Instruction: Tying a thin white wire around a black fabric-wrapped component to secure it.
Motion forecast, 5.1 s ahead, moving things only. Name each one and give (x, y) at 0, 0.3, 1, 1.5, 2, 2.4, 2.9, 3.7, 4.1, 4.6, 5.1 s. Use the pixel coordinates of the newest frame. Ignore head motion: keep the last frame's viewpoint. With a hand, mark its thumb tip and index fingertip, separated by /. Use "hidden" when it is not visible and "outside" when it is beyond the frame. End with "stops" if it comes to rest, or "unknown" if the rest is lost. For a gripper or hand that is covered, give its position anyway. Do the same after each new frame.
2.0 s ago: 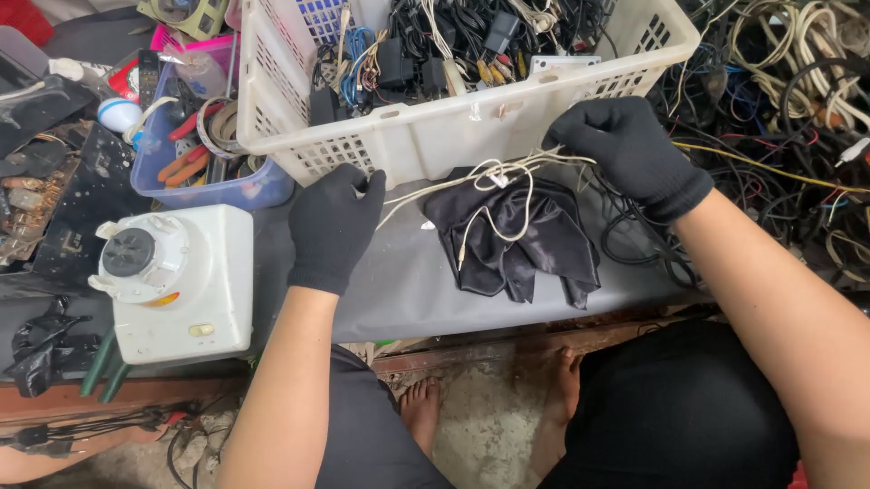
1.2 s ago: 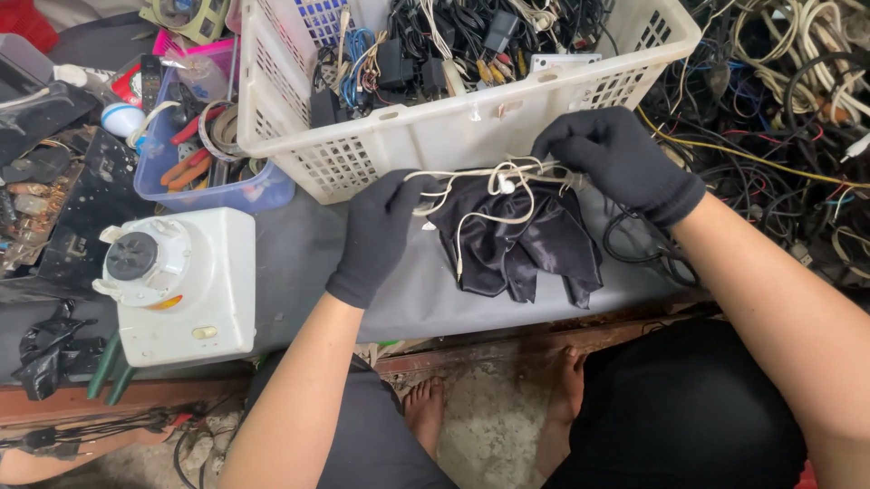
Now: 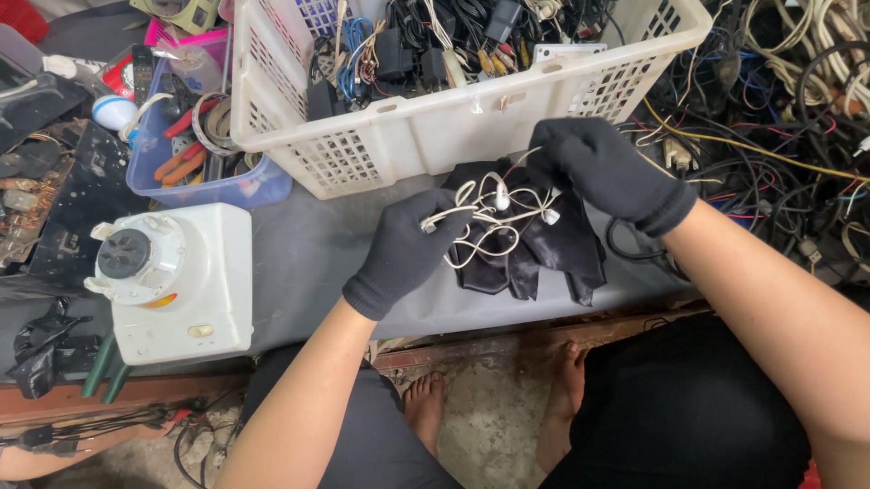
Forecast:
white wired earphones: (487, 213) (472, 190) (465, 229) (438, 226) (452, 221) (506, 177) (448, 206) (462, 204) (473, 209) (477, 171) (453, 171)
left hand: (470, 207)/(465, 207) (436, 182)/(436, 180) (453, 205)/(456, 195) (410, 176)/(408, 164) (447, 199)/(450, 177) (359, 157)/(342, 168) (377, 159)/(371, 148) (441, 195)/(443, 188) (459, 200)/(448, 206) (429, 199)/(421, 198) (381, 201)/(380, 198)
right hand: (547, 143)/(541, 167) (550, 120)/(554, 161) (500, 196)/(486, 170) (505, 216)/(492, 212) (472, 242)/(455, 225) (533, 157)/(522, 161) (486, 203)/(488, 192) (529, 158)/(528, 172) (474, 205)/(469, 201) (532, 116)/(515, 129) (603, 62)/(595, 73)

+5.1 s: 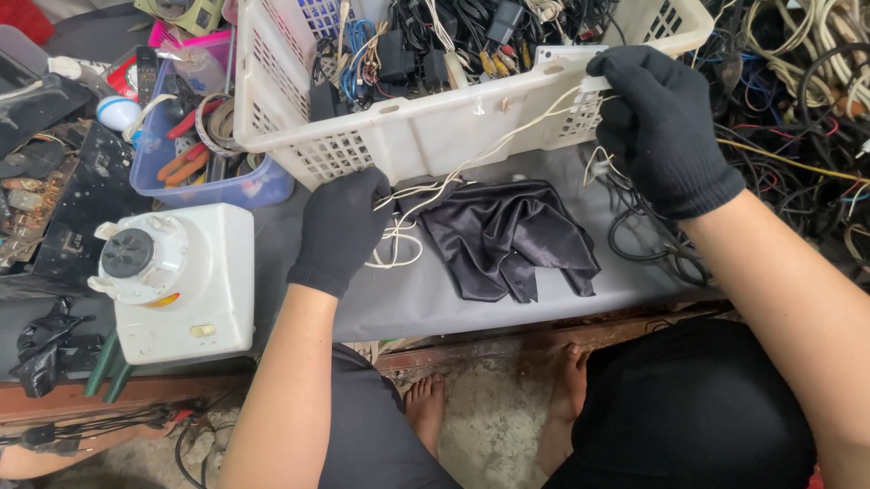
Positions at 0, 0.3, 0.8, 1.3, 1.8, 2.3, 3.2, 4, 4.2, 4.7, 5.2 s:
white wired earphones: (455, 173) (444, 201) (429, 221) (458, 208) (447, 231) (461, 238) (467, 213) (491, 230) (495, 225) (482, 208) (467, 192)
left hand: (383, 202)/(382, 199) (378, 214)/(392, 195) (406, 180)/(412, 181) (452, 212)/(449, 202) (448, 200)/(449, 198) (447, 201)/(450, 197) (454, 229)/(454, 219) (496, 256)/(480, 242) (492, 242)/(483, 255) (361, 166)/(349, 177) (429, 188)/(408, 187)
right hand: (606, 65)/(598, 76) (563, 155)/(583, 174) (479, 200)/(481, 181) (508, 212)/(506, 202) (500, 203)/(473, 175) (521, 153)/(515, 171) (547, 122)/(551, 137) (507, 231)/(489, 195) (515, 203)/(525, 197) (601, 157)/(608, 157) (503, 240)/(502, 220)

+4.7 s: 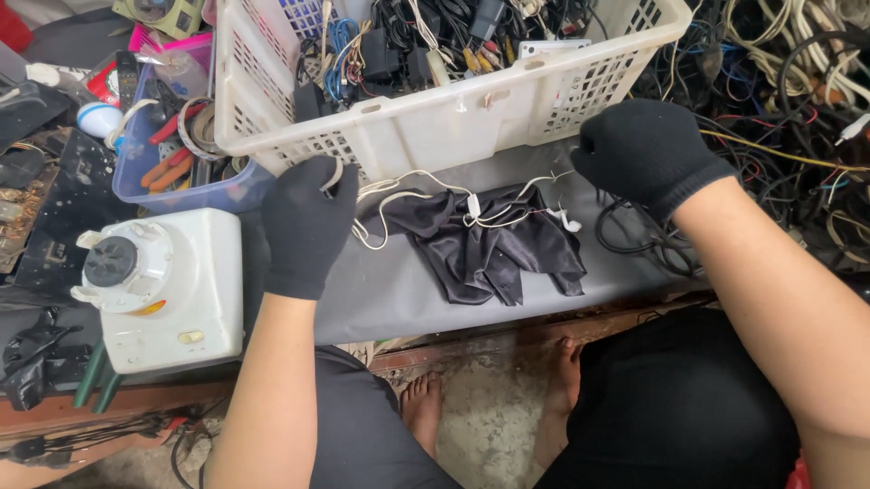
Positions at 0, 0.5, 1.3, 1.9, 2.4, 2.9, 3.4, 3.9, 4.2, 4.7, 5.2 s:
white wired earphones: (470, 206) (455, 191) (476, 175) (471, 219) (465, 212) (474, 206) (469, 206) (446, 183) (463, 192) (452, 216) (463, 199)
left hand: (348, 168)/(337, 179) (416, 187)/(394, 188) (436, 196)/(439, 190) (470, 217)/(471, 181) (450, 205)/(447, 195) (449, 200)/(458, 186) (421, 199)/(414, 200) (384, 186)/(386, 193) (412, 200)/(414, 206) (457, 220)/(455, 204) (457, 206)/(444, 192)
right hand: (587, 153)/(594, 153) (492, 238)/(491, 218) (502, 173)/(504, 178) (465, 201)/(465, 207) (510, 172)/(502, 169) (462, 181)/(478, 222) (521, 180)/(554, 205) (564, 144)/(595, 147) (566, 103)/(575, 101) (460, 236)/(471, 226) (502, 195)/(506, 205)

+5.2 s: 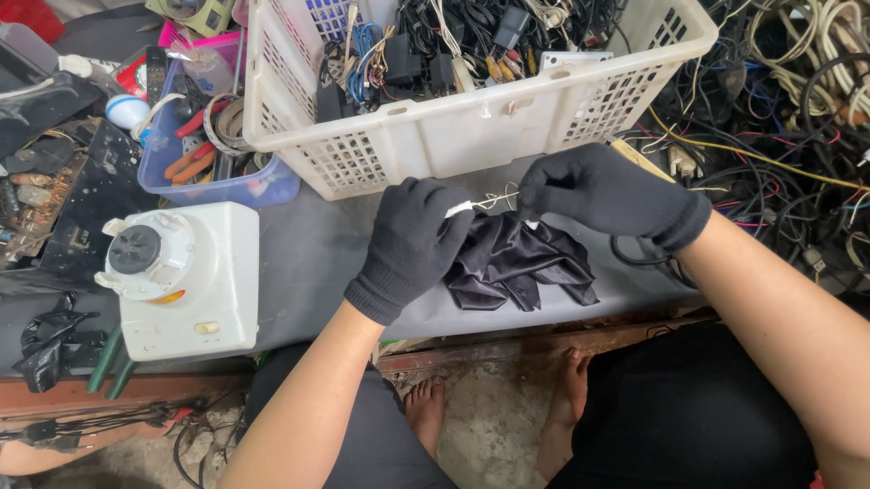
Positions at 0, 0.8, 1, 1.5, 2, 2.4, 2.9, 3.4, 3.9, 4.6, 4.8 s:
white wired earphones: (483, 204) (458, 215) (462, 204) (485, 213) (488, 207) (498, 210) (512, 231) (456, 226) (481, 217) (492, 224) (487, 217)
left hand: (476, 211)/(464, 196) (470, 208)/(462, 211) (447, 199)/(441, 197) (475, 235)/(464, 239) (462, 231)/(453, 238) (461, 229)/(451, 237) (461, 222)/(454, 229) (477, 221)/(467, 222) (472, 221)/(470, 225) (480, 218)/(477, 215) (482, 213)/(477, 205)
right hand: (523, 201)/(526, 211) (469, 211)/(476, 232) (497, 210)/(507, 220) (495, 171)/(509, 188) (522, 166)/(540, 175) (544, 184)/(551, 182) (561, 148)/(566, 143) (474, 217)/(483, 228) (491, 209)/(501, 211) (486, 196)/(491, 202) (488, 190)/(492, 201)

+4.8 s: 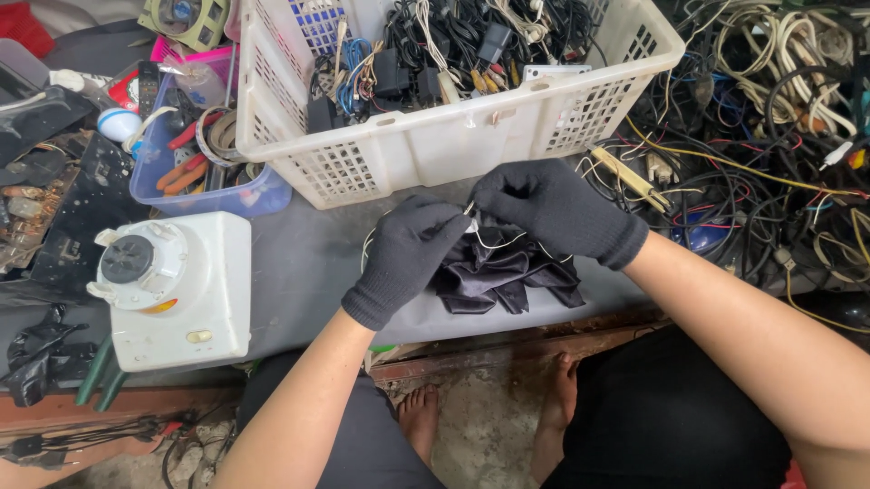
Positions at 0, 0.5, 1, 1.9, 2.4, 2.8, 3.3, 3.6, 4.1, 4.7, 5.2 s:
white wired earphones: (473, 224) (500, 188) (500, 258) (511, 186) (470, 202) (534, 194) (546, 201) (485, 258) (487, 177) (483, 182) (433, 234)
left hand: (468, 221)/(463, 212) (460, 216)/(456, 214) (456, 217)/(450, 221) (430, 211)/(425, 225) (436, 205)/(432, 217) (378, 182)/(381, 195) (292, 174)/(300, 180) (487, 222)/(472, 222) (388, 174)/(380, 152) (363, 171)/(355, 208) (466, 217)/(470, 190)
right hand: (473, 198)/(478, 209) (543, 156)/(553, 161) (542, 178)/(553, 177) (580, 137)/(586, 148) (497, 179)/(493, 191) (614, 121)/(636, 144) (577, 131)/(588, 144) (464, 227)/(480, 230) (533, 166)/(545, 181) (528, 173)/(536, 189) (472, 230)/(488, 234)

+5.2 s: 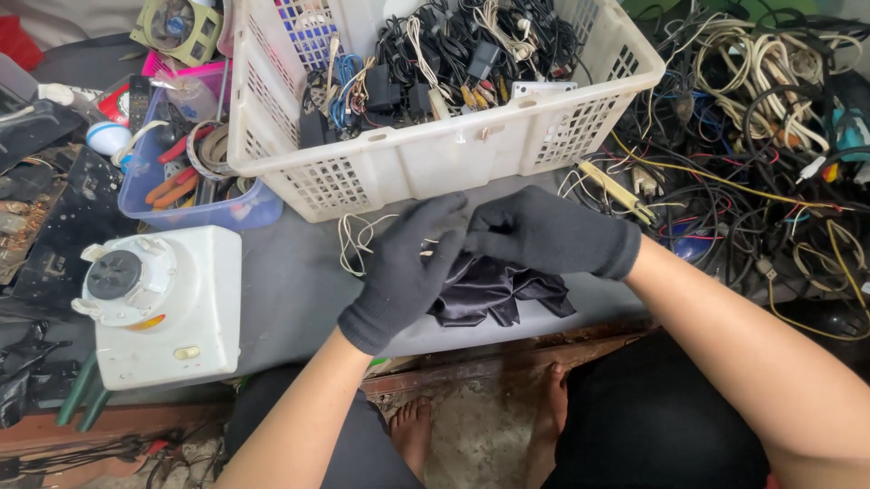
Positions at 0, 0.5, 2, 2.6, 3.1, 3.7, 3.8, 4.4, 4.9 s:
white wired earphones: (427, 247) (468, 240) (434, 246) (408, 220) (421, 195) (426, 209) (422, 226) (446, 247) (460, 234)
left hand: (460, 231)/(464, 204) (453, 236)/(456, 251) (431, 208)/(437, 189) (378, 187)/(387, 178) (372, 191)/(385, 185) (399, 195)/(404, 195) (414, 200)/(415, 196) (459, 223)/(455, 214) (462, 235)/(460, 228)
right hand: (466, 243)/(482, 247) (492, 224)/(503, 229) (429, 226)/(426, 228) (494, 192)/(492, 203) (588, 133)/(592, 142) (537, 169)/(543, 171) (517, 194)/(501, 190) (458, 236)/(455, 233) (483, 211)/(479, 202)

